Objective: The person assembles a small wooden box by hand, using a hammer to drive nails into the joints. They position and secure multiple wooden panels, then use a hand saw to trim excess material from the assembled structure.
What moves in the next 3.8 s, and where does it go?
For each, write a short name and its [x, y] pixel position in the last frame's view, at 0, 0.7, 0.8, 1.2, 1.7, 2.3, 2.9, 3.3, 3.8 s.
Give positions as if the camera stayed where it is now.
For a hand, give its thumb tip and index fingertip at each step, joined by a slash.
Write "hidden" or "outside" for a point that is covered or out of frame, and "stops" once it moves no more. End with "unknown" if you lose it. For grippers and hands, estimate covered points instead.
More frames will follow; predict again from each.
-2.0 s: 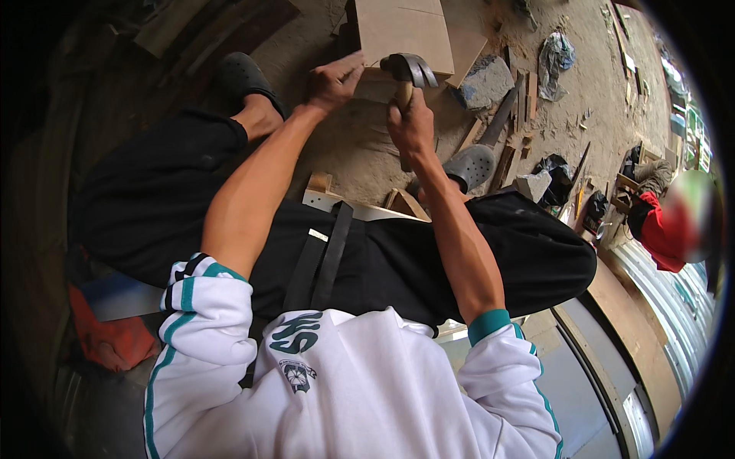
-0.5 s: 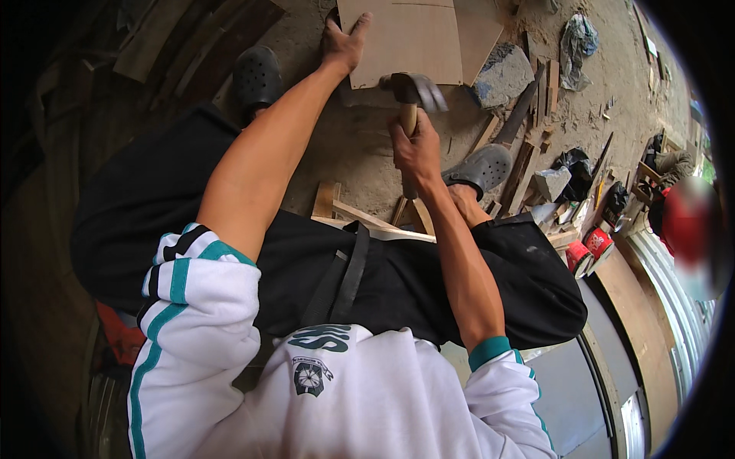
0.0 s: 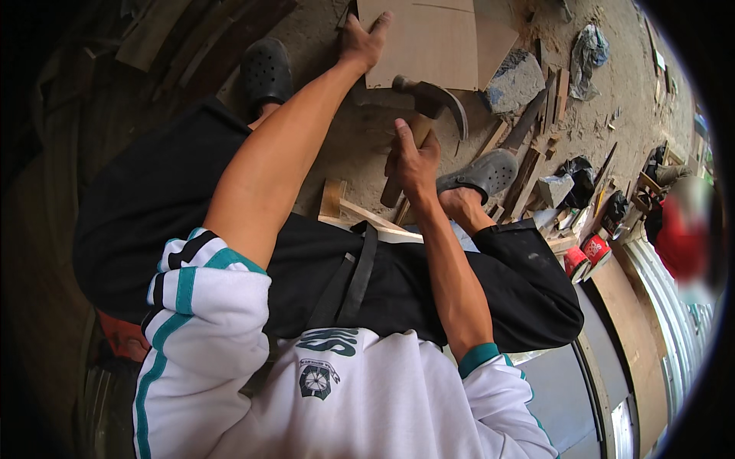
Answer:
claw hammer with wooden handle: [421, 124] [414, 129] [414, 134] [422, 131] [411, 127] [414, 124] [401, 124] [402, 126] [416, 142]
right hand: [397, 122]/[398, 129] [390, 129]/[396, 124] [390, 131]/[395, 125] [394, 125]/[404, 121] [387, 130]/[393, 126] [390, 130]/[401, 120] [393, 125]/[400, 118] [390, 133]/[401, 117] [422, 147]/[421, 132]

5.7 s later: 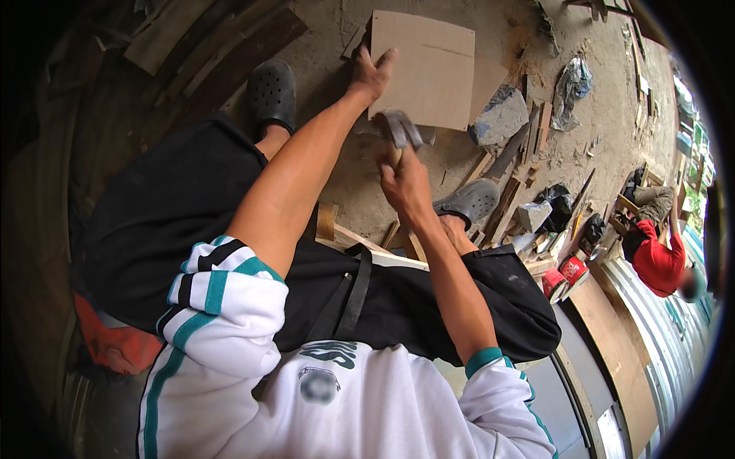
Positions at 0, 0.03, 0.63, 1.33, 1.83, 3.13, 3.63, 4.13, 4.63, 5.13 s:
claw hammer with wooden handle: [397, 149] [395, 151] [416, 142] [411, 151] [392, 140] [475, 120] [479, 124] [498, 137] [504, 142] [473, 156]
small open wooden box: [423, 71] [423, 72] [423, 70] [422, 71] [420, 70] [422, 72] [461, 68] [502, 71] [483, 92] [419, 73]
left hand: [401, 51]/[374, 46] [400, 52]/[373, 46] [399, 52]/[368, 45] [399, 50]/[371, 45] [397, 49]/[374, 45] [385, 46]/[392, 60] [451, 67]/[459, 66] [518, 87]/[513, 80] [465, 110]/[465, 96] [436, 151]/[418, 128]
right hand: [386, 153]/[392, 149] [384, 156]/[391, 152] [392, 150]/[397, 141] [390, 153]/[394, 146] [380, 154]/[387, 141] [467, 108]/[468, 106] [483, 106]/[472, 105] [510, 121]/[491, 117] [512, 132]/[492, 108] [470, 138]/[464, 135]

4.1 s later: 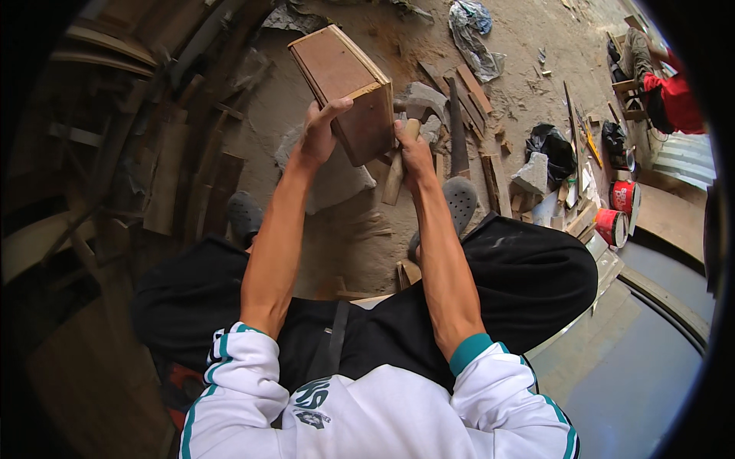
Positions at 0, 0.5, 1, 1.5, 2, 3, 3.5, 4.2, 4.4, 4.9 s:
claw hammer with wooden handle: [407, 140] [384, 146] [400, 173] [416, 184] [380, 202] [378, 200] [389, 191] [391, 186] [375, 191] [402, 179]
small open wooden box: [345, 94] [318, 132] [289, 153] [319, 170] [321, 173] [320, 173] [316, 167] [299, 163] [283, 165] [293, 169]
left hand: [340, 100]/[353, 94] [300, 161]/[310, 147] [347, 195]/[327, 187] [358, 194]/[345, 186] [332, 169]/[305, 158] [284, 168]/[272, 178] [271, 180]/[289, 187] [272, 193]/[304, 173] [252, 187]/[279, 167] [207, 176]/[256, 152]
right hand: [399, 120]/[391, 129] [363, 137]/[362, 128] [380, 162]/[380, 161] [397, 176]/[400, 175] [359, 200]/[367, 194] [360, 197]/[370, 193] [372, 186]/[379, 184] [369, 191]/[379, 179] [353, 199]/[362, 189] [377, 189]/[382, 176]

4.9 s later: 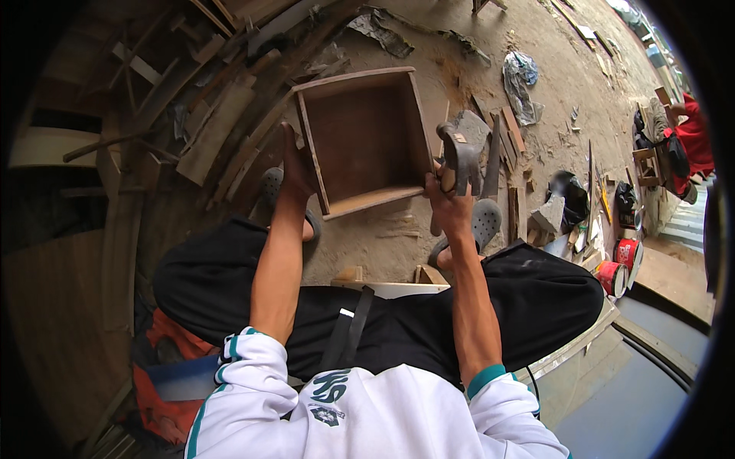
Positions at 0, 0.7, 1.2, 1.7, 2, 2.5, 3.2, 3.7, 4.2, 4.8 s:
claw hammer with wooden handle: [452, 174] [453, 194] [458, 188] [443, 184] [452, 185] [469, 191] [492, 181] [452, 201] [461, 198] [501, 201]
small open wooden box: [363, 142] [373, 145] [371, 160] [370, 161] [371, 152] [375, 148] [385, 153] [377, 173] [414, 155] [450, 154]
left hand: [283, 124]/[328, 123] [307, 135]/[317, 129] [298, 139]/[342, 128] [303, 137]/[320, 142] [301, 126]/[315, 153] [288, 132]/[313, 120] [271, 138]/[311, 120] [282, 128]/[299, 143] [349, 168]/[378, 167] [325, 121]/[366, 132]
right hand: [430, 178]/[437, 168] [439, 182]/[451, 173] [443, 176]/[447, 163] [434, 179]/[444, 181] [446, 172]/[452, 166] [458, 166]/[464, 157] [443, 166]/[454, 157] [414, 189]/[421, 196] [421, 187]/[425, 195] [451, 186]/[457, 184]

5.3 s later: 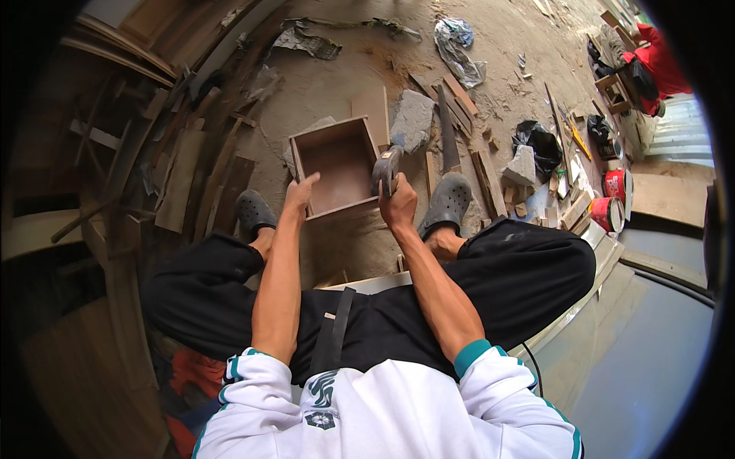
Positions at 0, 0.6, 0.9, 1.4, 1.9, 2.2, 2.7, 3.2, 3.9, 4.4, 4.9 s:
small open wooden box: [336, 168] [316, 169] [318, 153] [313, 149] [310, 146] [299, 156] stops
rectangular plywood panel: [371, 114] [371, 114] [371, 114] [371, 114] [360, 112] [353, 85] [291, 166] [300, 159] [310, 158] stops
left hand: [314, 172]/[311, 175] [295, 189]/[294, 188] [300, 178]/[296, 175] [301, 176]/[300, 174] [300, 161]/[299, 166] [273, 157]/[277, 161] [288, 166]/[293, 158] [307, 182]/[288, 166] [297, 186]/[292, 182] [304, 186]/[290, 178] [313, 187]/[290, 177]
right hand: [385, 180]/[393, 183] [392, 177]/[399, 185] [400, 197]/[412, 195] [401, 154]/[413, 147] [386, 128]/[398, 125] [397, 102]/[405, 99] [346, 185]/[337, 176] [352, 157]/[364, 134] [343, 156]/[346, 141] stops

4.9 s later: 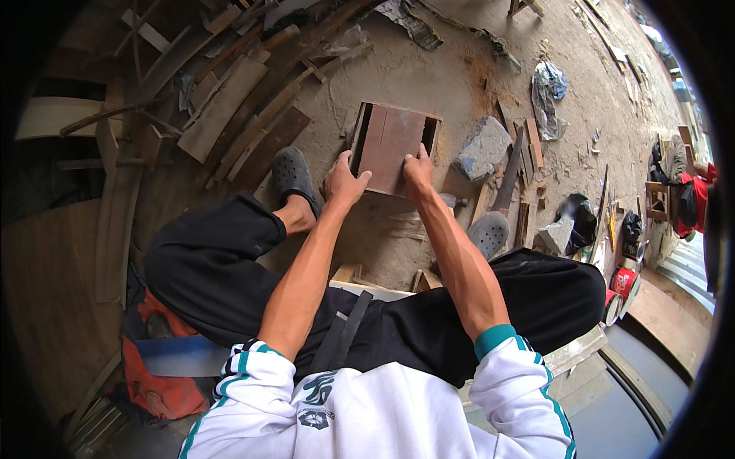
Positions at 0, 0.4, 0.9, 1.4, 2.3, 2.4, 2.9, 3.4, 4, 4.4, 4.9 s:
rectangular plywood panel: [390, 150] [391, 151] [393, 151] [395, 151] [415, 152] [409, 153] [401, 155] [397, 157] [399, 154] [393, 145] [391, 136]
left hand: [369, 174]/[347, 152] [376, 171]/[347, 151] [386, 176]/[348, 152] [387, 172]/[353, 150] [376, 126]/[365, 106] [392, 143]/[388, 122] [378, 153]/[376, 146] [363, 153]/[356, 140] [360, 165]/[351, 146] stops
right hand: [408, 157]/[415, 141] [408, 155]/[409, 144] [415, 154]/[402, 165] [415, 155]/[405, 159] [425, 133]/[421, 129] [412, 134]/[407, 131] [420, 160]/[427, 160] [413, 159]/[422, 153] [412, 154]/[424, 149] [394, 152]/[410, 146] [383, 149]/[402, 144]

